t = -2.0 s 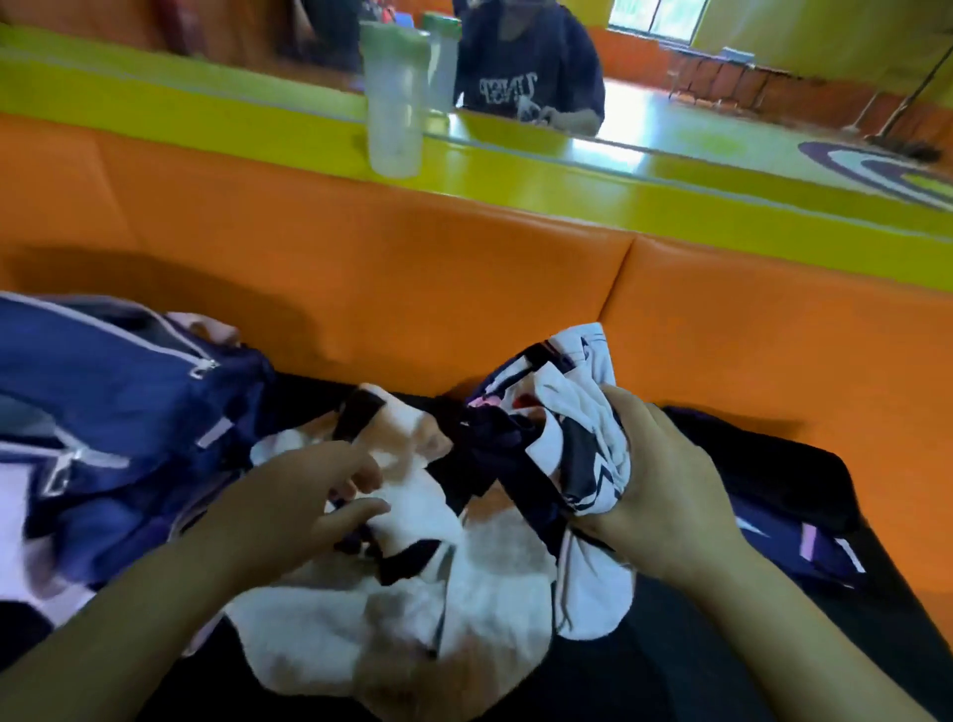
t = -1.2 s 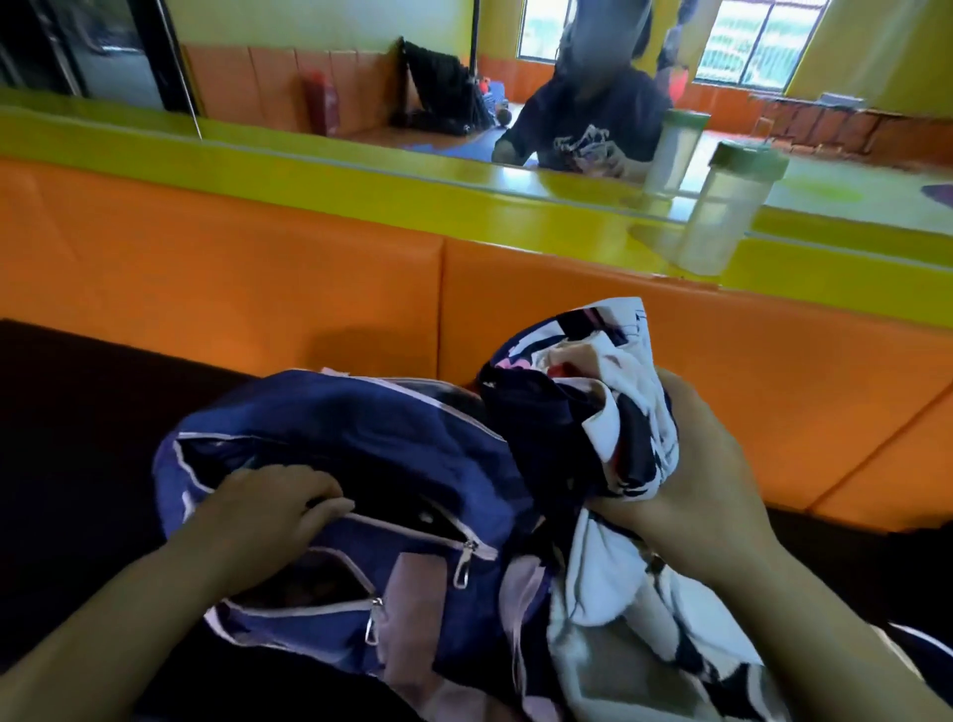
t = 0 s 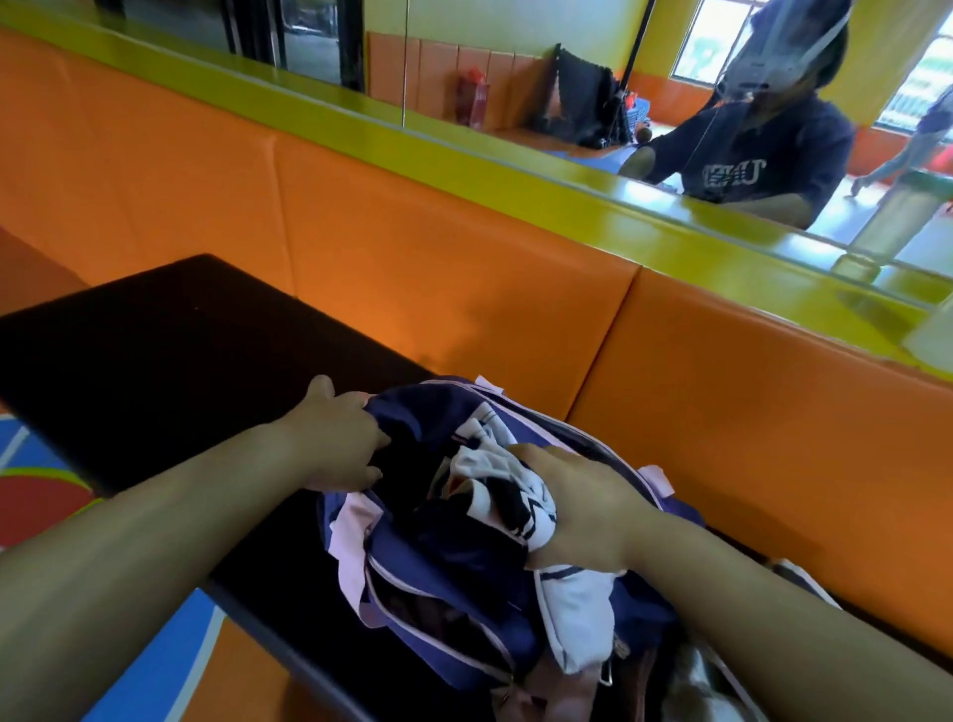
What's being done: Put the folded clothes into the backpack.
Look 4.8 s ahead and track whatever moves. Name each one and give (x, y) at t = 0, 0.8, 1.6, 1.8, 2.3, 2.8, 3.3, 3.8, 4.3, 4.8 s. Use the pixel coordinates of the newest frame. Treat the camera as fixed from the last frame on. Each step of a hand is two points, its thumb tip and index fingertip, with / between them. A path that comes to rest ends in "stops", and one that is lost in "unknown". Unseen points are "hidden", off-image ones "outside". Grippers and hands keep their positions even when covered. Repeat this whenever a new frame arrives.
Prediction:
white and navy folded jersey: (503, 506) (470, 504) (461, 496) (461, 497) (491, 498) (496, 513) (497, 511) (501, 526) (500, 516) (491, 511)
navy backpack with pink straps: (476, 558) (488, 552) (494, 533) (496, 535) (495, 532) (504, 527) stops
left hand: (384, 469)/(379, 453) (379, 513)/(434, 418) (375, 531)/(423, 400) (384, 528)/(429, 400) (419, 527)/(453, 439) (476, 558)/(454, 575) (472, 558)/(462, 556) (454, 570)/(494, 526) (459, 562)/(467, 568) (450, 566)/(472, 583)
right hand: (513, 559)/(495, 458) (476, 507)/(499, 442) (484, 552)/(486, 467) (480, 558)/(482, 457) (535, 564)/(533, 452) (554, 540)/(525, 526) (538, 533)/(518, 501) (538, 544)/(514, 500) (544, 521)/(517, 495) (564, 555)/(528, 514)

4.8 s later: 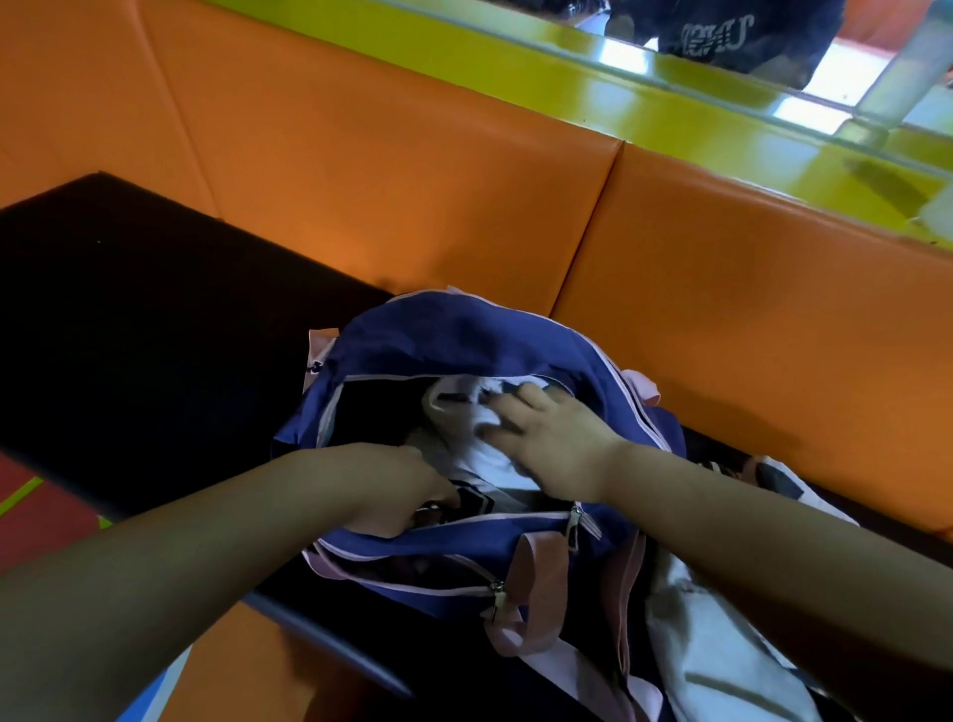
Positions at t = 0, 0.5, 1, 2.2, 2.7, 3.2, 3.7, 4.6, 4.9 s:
left hand: (424, 507)/(449, 520) (458, 490)/(458, 501) (765, 562)/(770, 542) outside outside outside outside outside outside
right hand: (545, 479)/(505, 442) (520, 457)/(504, 424) (860, 616)/(841, 582) outside outside outside outside outside outside

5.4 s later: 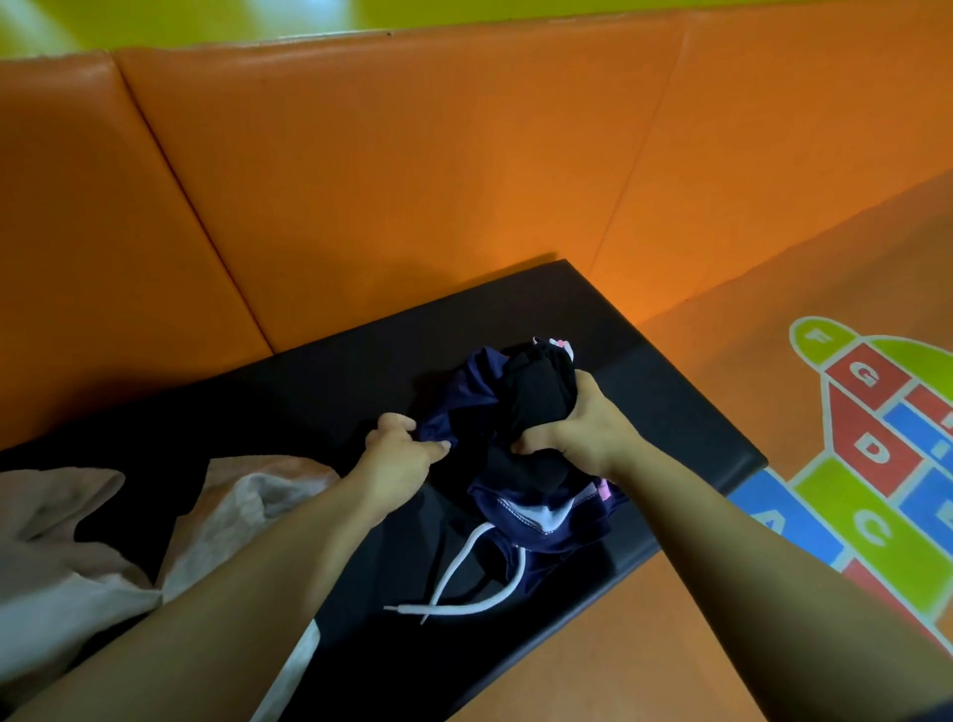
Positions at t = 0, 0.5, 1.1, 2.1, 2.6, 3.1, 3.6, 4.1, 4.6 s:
black and navy folded shorts: (518, 454) (516, 447) (508, 444) (155, 394) hidden hidden hidden hidden outside
left hand: (446, 441)/(417, 427) (462, 450)/(480, 438) (453, 466)/(455, 461) outside unknown
right hand: (511, 447)/(549, 389) (504, 482)/(523, 371) (459, 482)/(509, 371) (145, 505)/(138, 274) unknown

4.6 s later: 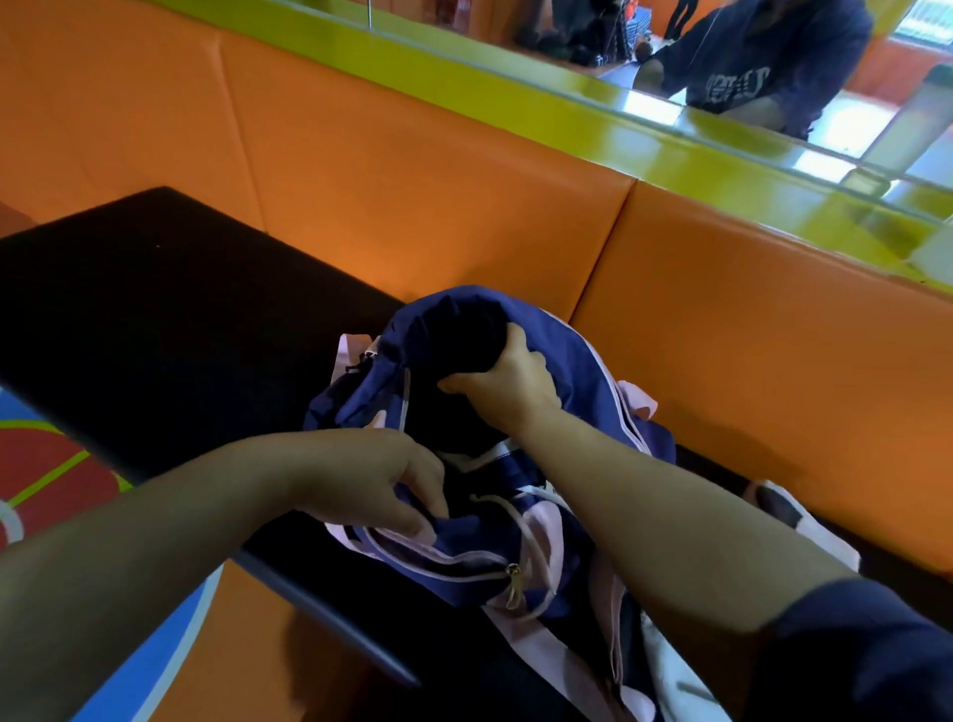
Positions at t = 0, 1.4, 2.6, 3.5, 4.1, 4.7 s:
black and navy folded shorts: (462, 402) (456, 435) (467, 442) (496, 457) (477, 447) (477, 447)
left hand: (442, 534)/(453, 544) (435, 388)/(478, 355) (542, 346)/(519, 355) (511, 423)/(511, 417) (487, 546)/(489, 531) (533, 493)/(525, 489)
right hand: (437, 378)/(499, 329) (516, 430)/(508, 371) (534, 433)/(526, 410) (563, 486)/(559, 463) (520, 601)/(530, 534) (594, 533)/(591, 498)

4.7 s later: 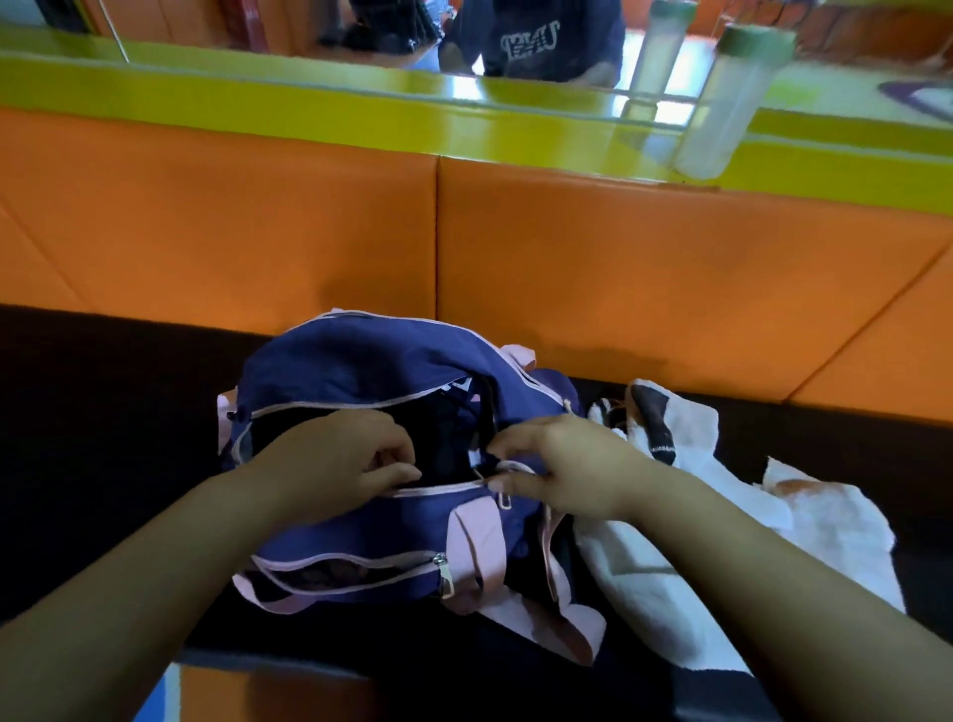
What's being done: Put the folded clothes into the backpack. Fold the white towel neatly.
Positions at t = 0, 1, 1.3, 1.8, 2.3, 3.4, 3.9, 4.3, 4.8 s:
navy backpack with pink straps: (395, 462) (475, 445) (475, 445) (475, 445) (475, 445) hidden hidden hidden hidden
white towel: (744, 573) (788, 599) (865, 608) outside outside outside outside outside outside
left hand: (423, 467)/(418, 467) (814, 589)/(791, 582) (924, 626)/(889, 582) outside outside outside outside outside outside
right hand: (487, 479)/(481, 451) (873, 702)/(828, 606) (929, 586)/(915, 578) outside outside outside outside outside outside

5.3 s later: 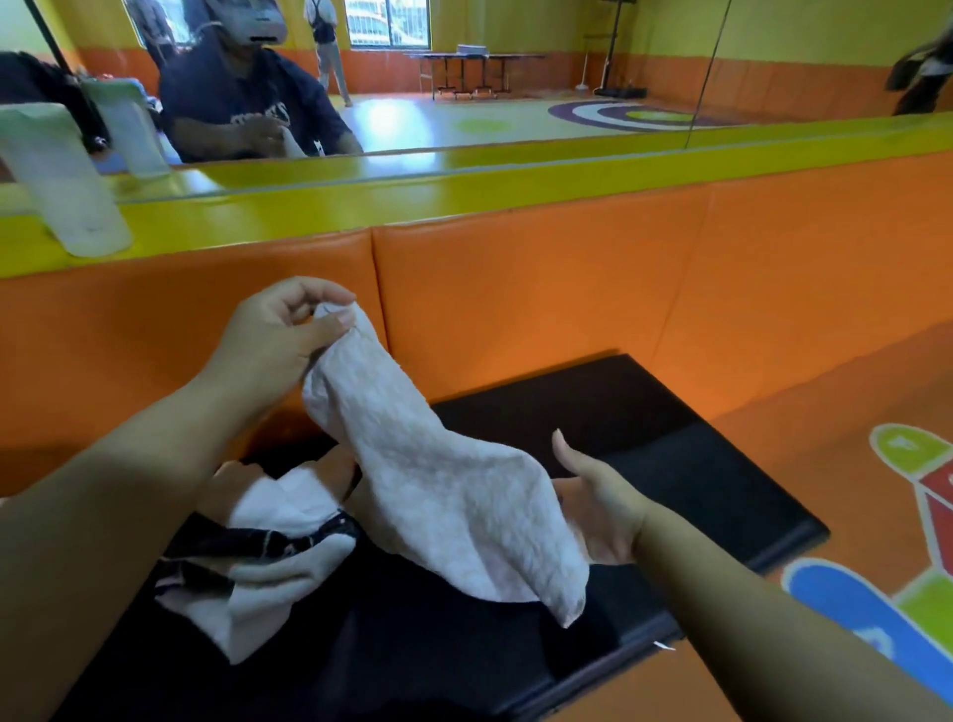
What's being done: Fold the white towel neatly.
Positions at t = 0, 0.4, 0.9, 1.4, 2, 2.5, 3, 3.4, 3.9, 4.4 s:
white towel: (447, 484) (465, 468) (466, 412) (470, 441) (476, 421) (482, 417) (532, 525) (534, 502) (537, 516) (537, 537)
left hand: (350, 316)/(353, 302) (311, 312)/(313, 299) (304, 291)/(290, 258) (308, 300)/(299, 262) (326, 266)/(312, 274) (295, 196)/(300, 206) (414, 378)/(404, 382) (422, 371)/(419, 375) (429, 463)/(423, 458) (420, 602)/(421, 601)
right hand: (540, 437)/(506, 507) (575, 416)/(565, 381) (636, 360)/(625, 324) (654, 351)/(654, 297) (726, 308)/(744, 303) (815, 240)/(794, 261) (677, 363)/(689, 374) (643, 364)/(649, 369) (671, 453)/(675, 453) (686, 579)/(685, 574)

